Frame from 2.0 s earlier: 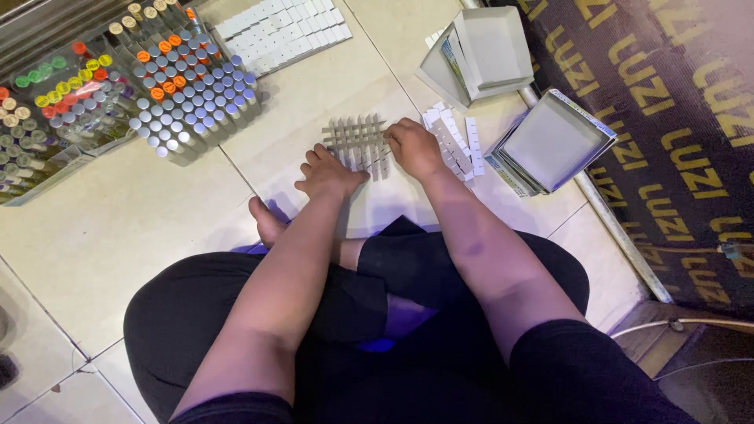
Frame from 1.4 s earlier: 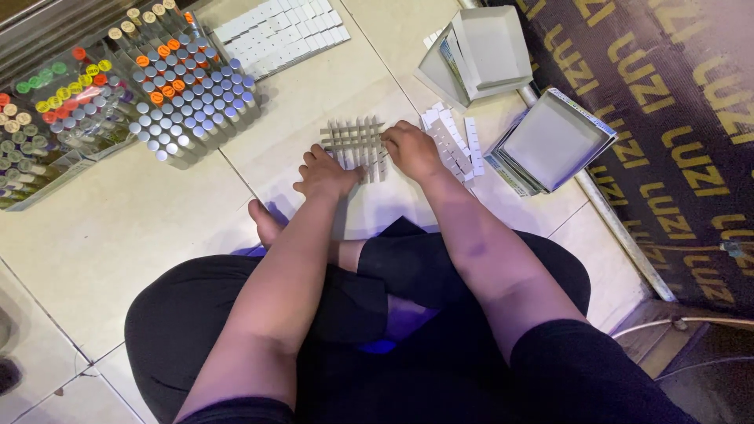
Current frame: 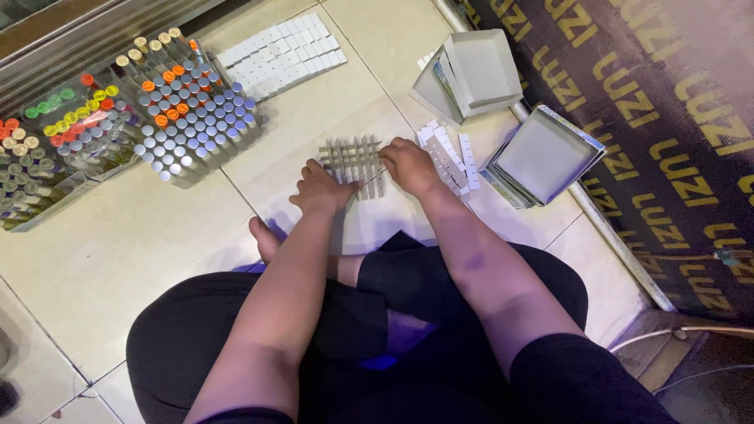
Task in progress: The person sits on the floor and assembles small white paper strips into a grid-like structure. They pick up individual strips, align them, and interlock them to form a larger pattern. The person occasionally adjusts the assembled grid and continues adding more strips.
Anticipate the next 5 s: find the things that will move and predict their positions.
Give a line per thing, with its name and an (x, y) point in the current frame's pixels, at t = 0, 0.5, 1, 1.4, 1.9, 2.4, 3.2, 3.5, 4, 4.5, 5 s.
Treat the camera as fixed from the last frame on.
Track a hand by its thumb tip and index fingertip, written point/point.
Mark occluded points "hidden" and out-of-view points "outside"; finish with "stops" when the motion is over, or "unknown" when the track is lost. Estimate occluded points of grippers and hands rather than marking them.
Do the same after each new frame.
slotted paper strip: (447, 163) (447, 163) (447, 163) (447, 163) (447, 163) (446, 163) (385, 184) (384, 167) (386, 142) (383, 165) (364, 157)
left hand: (359, 184)/(320, 173) (360, 183)/(319, 174) (353, 180)/(318, 172) (348, 182)/(316, 176) (346, 185)/(315, 177) (338, 193)/(314, 187) (329, 197)/(323, 183) (335, 236)/(327, 229) (335, 246)/(312, 242) (338, 326)/(298, 333) (346, 171)/(334, 146)
right hand: (384, 161)/(381, 159) (384, 162)/(380, 159) (386, 162)/(384, 160) (386, 165)/(384, 163) (457, 146)/(456, 151) (450, 175)/(466, 168) (408, 190)/(408, 174) (408, 179)/(409, 166) (416, 155)/(420, 141) (414, 165)/(416, 158) (388, 164)/(385, 153)

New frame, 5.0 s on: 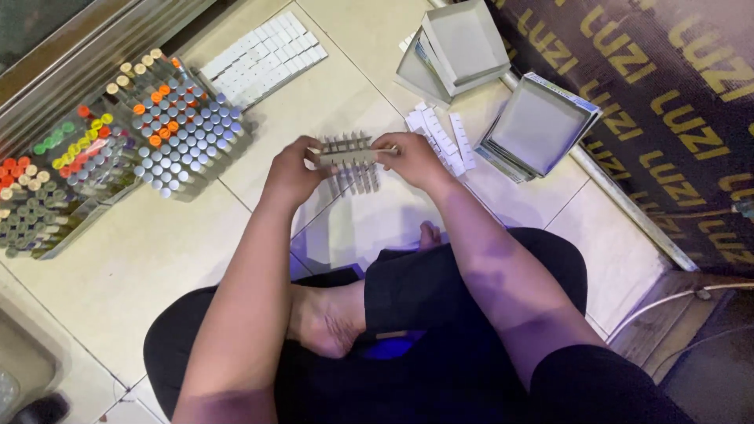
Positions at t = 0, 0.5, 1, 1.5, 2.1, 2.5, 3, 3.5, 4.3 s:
slotted paper strip: (350, 155) (344, 159) (346, 166) stops
slotted paper strip: hidden hidden hidden hidden hidden hidden (442, 156) (442, 156) (420, 128)
left hand: (334, 171)/(320, 148) (316, 169)/(318, 167) (323, 192)/(309, 185) (336, 194)/(320, 193) (338, 193)/(320, 196) (336, 192)/(320, 194) (331, 188)/(320, 186) (326, 189)/(315, 189) (328, 181)/(321, 181)
right hand: (377, 158)/(372, 148) (376, 159)/(377, 153) (378, 162)/(377, 158) (378, 163)/(376, 160) (379, 162)/(376, 159) (380, 164)/(378, 161) (382, 165)/(382, 164) (453, 136)/(451, 143) (405, 127)/(415, 116)

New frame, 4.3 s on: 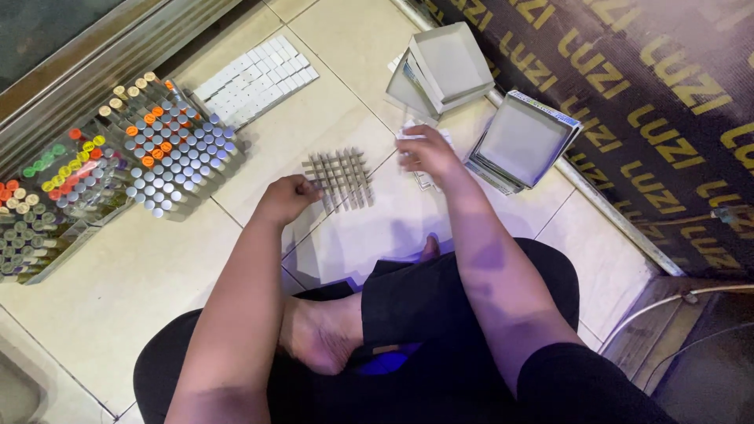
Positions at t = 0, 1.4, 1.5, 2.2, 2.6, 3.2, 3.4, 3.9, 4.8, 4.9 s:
slotted paper strip: (410, 144) (341, 187) stops
left hand: (321, 196)/(314, 197) (304, 196)/(304, 193) (304, 203)/(300, 200) (327, 212)/(311, 215) stops
right hand: (396, 143)/(405, 132) (376, 183)/(375, 178) (379, 184)/(376, 181) (377, 185)/(375, 179) (377, 186)/(377, 179) (376, 186)/(376, 180) (374, 185)/(375, 179) (376, 188)/(374, 183) stops

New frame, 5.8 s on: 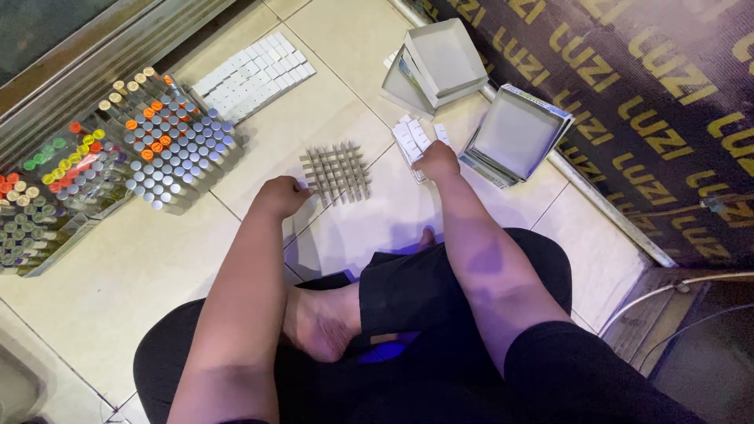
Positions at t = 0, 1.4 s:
slotted paper strip: (410, 150) (337, 179)
right hand: (414, 167)/(424, 161) (368, 176)/(368, 174)

